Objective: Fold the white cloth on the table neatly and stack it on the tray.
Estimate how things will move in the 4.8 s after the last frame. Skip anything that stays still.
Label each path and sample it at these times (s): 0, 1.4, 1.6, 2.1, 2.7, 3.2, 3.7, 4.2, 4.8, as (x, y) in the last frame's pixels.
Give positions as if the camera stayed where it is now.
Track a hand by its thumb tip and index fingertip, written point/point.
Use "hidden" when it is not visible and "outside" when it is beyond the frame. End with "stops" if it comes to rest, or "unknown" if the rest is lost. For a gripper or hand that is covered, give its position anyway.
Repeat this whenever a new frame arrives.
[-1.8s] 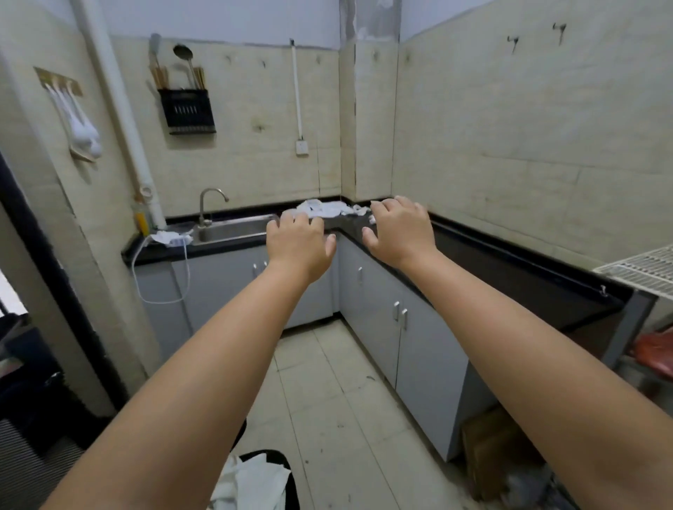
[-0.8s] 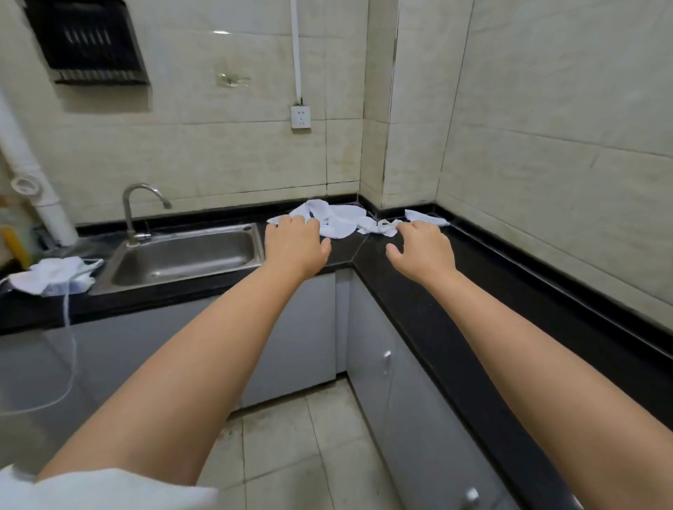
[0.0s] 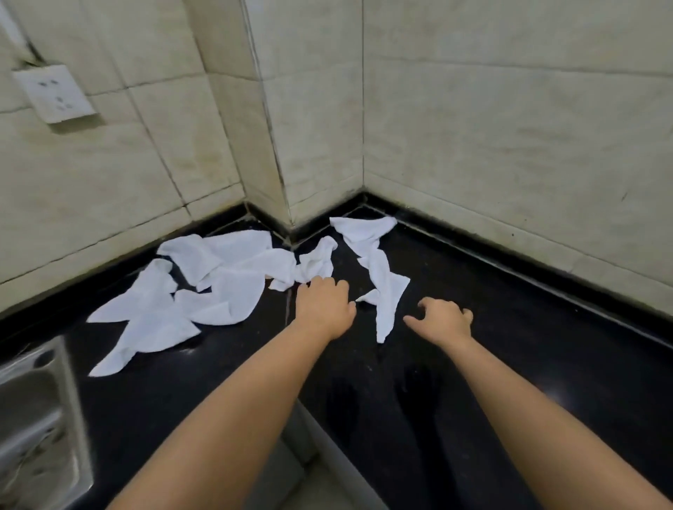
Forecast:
white cloth: (385, 291) (465, 286) (453, 378) (435, 437) (437, 434) (493, 354) (458, 411) (462, 416) (450, 400)
left hand: (352, 295)/(336, 286) (434, 242)/(444, 248) (400, 345)/(408, 352) (401, 367)/(393, 375) (417, 360)/(418, 361) (421, 319)/(426, 319) (415, 378)/(405, 379) (428, 384)/(436, 354) (424, 374)/(433, 350)
right hand: (407, 314)/(419, 307) (568, 341)/(561, 343) (509, 465)/(504, 463) (522, 473)/(518, 472) (528, 478)/(518, 471) (574, 435)/(566, 420) (521, 485)/(545, 502) (513, 492)/(531, 508) (508, 439)/(507, 435)

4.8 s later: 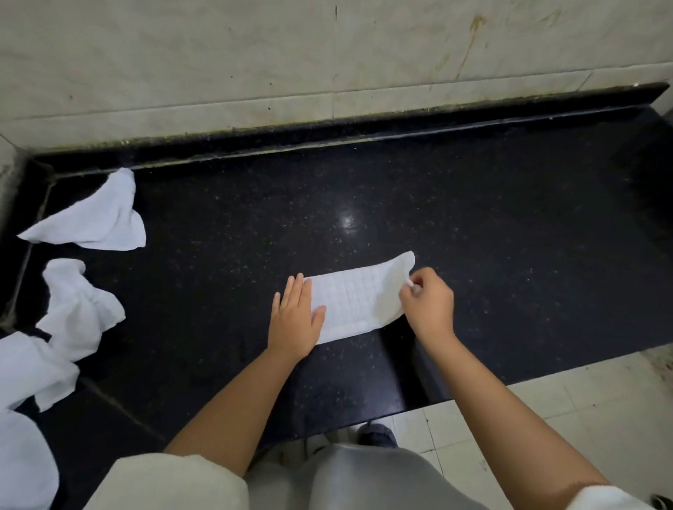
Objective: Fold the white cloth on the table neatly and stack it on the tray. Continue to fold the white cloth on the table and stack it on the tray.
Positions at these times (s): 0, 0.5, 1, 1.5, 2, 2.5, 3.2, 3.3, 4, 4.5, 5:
white cloth: (355, 301) (330, 302) (320, 309) (353, 307) outside outside outside outside outside hidden hidden
left hand: (317, 301)/(304, 274) (249, 324)/(242, 303) (286, 332)/(290, 321) (342, 336)/(340, 332) (632, 318)/outside outside outside outside outside outside unknown
right hand: (410, 288)/(408, 286) (313, 340)/(311, 334) (349, 345)/(339, 330) (381, 315)/(366, 312) outside outside outside outside outside outside outside

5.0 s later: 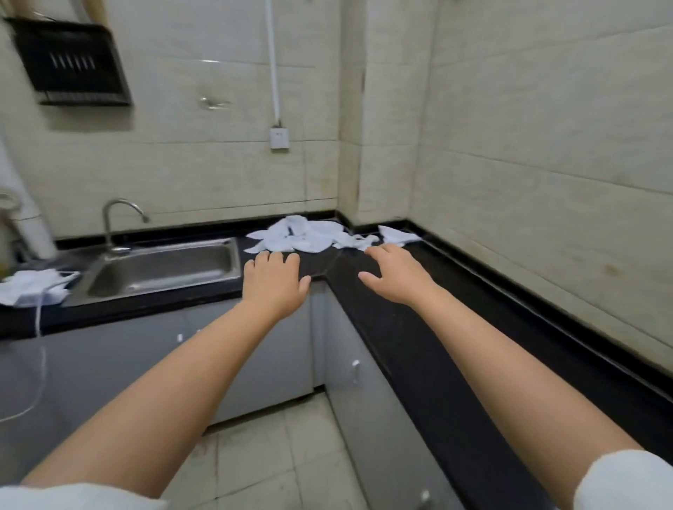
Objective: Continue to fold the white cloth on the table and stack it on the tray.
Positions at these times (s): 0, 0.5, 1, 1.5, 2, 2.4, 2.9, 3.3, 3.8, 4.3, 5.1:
white cloth: (276, 243) (276, 243) (276, 243) (271, 242) (269, 231) (301, 231) (405, 238) (396, 297) (407, 307) (414, 296) (419, 306)
left hand: (306, 273)/(290, 260) (259, 222)/(249, 216) (253, 233)/(249, 233) (261, 246)/(260, 250) (258, 235)/(260, 238) (297, 218)/(298, 223) (382, 229)/(384, 233) (371, 285)/(373, 291) (406, 280)/(407, 286) (409, 273)/(409, 278) (407, 294)/(416, 290)
right hand: (359, 272)/(366, 250) (302, 218)/(305, 213) (277, 232)/(280, 230) (279, 248)/(280, 250) (277, 242)/(281, 240) (324, 215)/(323, 216) (421, 239)/(422, 243) (406, 313)/(403, 318) (442, 317)/(441, 321) (451, 300)/(451, 304) (433, 325)/(441, 335)

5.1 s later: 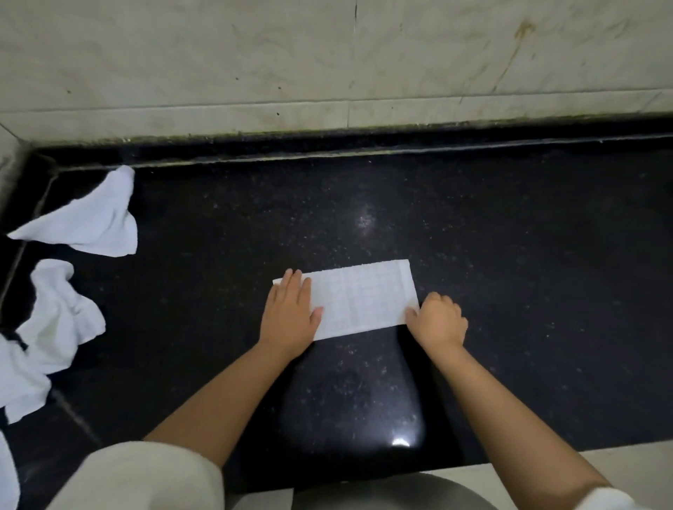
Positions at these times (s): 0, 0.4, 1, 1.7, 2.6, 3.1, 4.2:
white cloth: (352, 300) (344, 298) (296, 305) (296, 308) (612, 378) outside outside
left hand: (319, 307)/(305, 279) (319, 304)/(302, 272) (234, 343)/(228, 332) (281, 342)/(286, 336) (515, 332)/(519, 327) outside outside
right hand: (416, 306)/(429, 303) (401, 292)/(403, 294) (300, 340)/(291, 341) (356, 346)/(336, 329) (599, 360)/(589, 343) outside outside

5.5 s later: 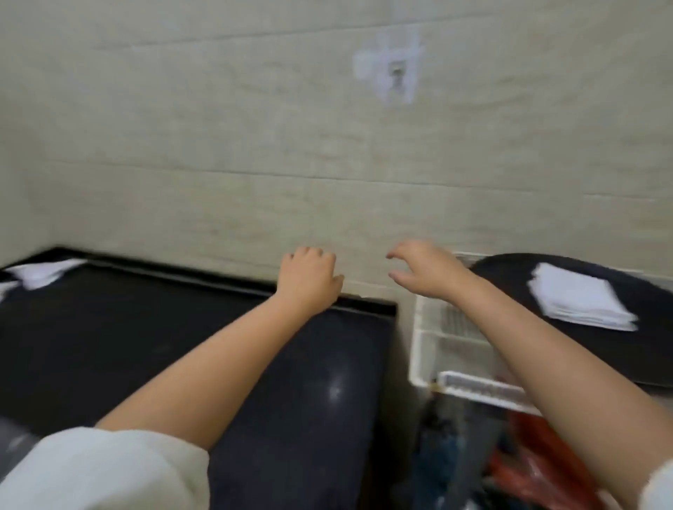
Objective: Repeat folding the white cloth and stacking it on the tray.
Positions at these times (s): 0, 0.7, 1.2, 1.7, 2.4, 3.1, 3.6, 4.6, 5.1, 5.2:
white cloth: outside outside outside outside outside outside (42, 331) (63, 356) (73, 303) (63, 325)
left hand: (340, 270)/(329, 256) outside outside outside outside outside outside (53, 321)/(65, 320) (30, 301)/(32, 301) (16, 324)/(15, 327)
right hand: (388, 267)/(385, 251) outside outside outside outside outside/(9, 257) (36, 345)/(39, 352) (93, 342)/(98, 345) (62, 310)/(70, 314) (56, 338)/(61, 344)

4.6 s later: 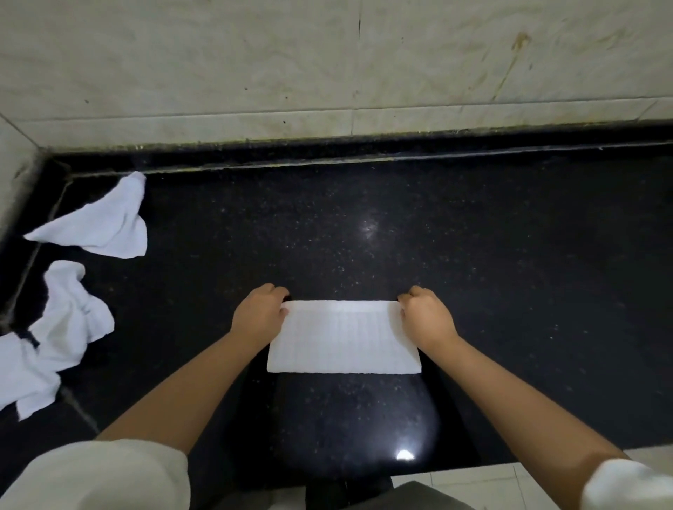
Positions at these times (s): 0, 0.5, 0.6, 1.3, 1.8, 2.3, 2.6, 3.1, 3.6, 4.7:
white cloth: (343, 336) (350, 266) (345, 304) (349, 327) (347, 328) (305, 328) (303, 329) (307, 328) (492, 375) outside
left hand: (284, 299)/(285, 289) (269, 293)/(271, 289) (270, 336)/(273, 341) (309, 333)/(293, 299) (309, 332)/(293, 298) (223, 335)/(207, 306) (229, 342)/(219, 313) (306, 399)/(301, 371) (468, 364)/(461, 353) outside
right hand: (416, 306)/(406, 304) (436, 291)/(429, 289) (429, 333)/(423, 335) (414, 347)/(422, 343) (415, 343)/(413, 339) (283, 353)/(277, 331) (278, 364)/(285, 353) (346, 370)/(330, 357) (545, 368)/(522, 352) outside

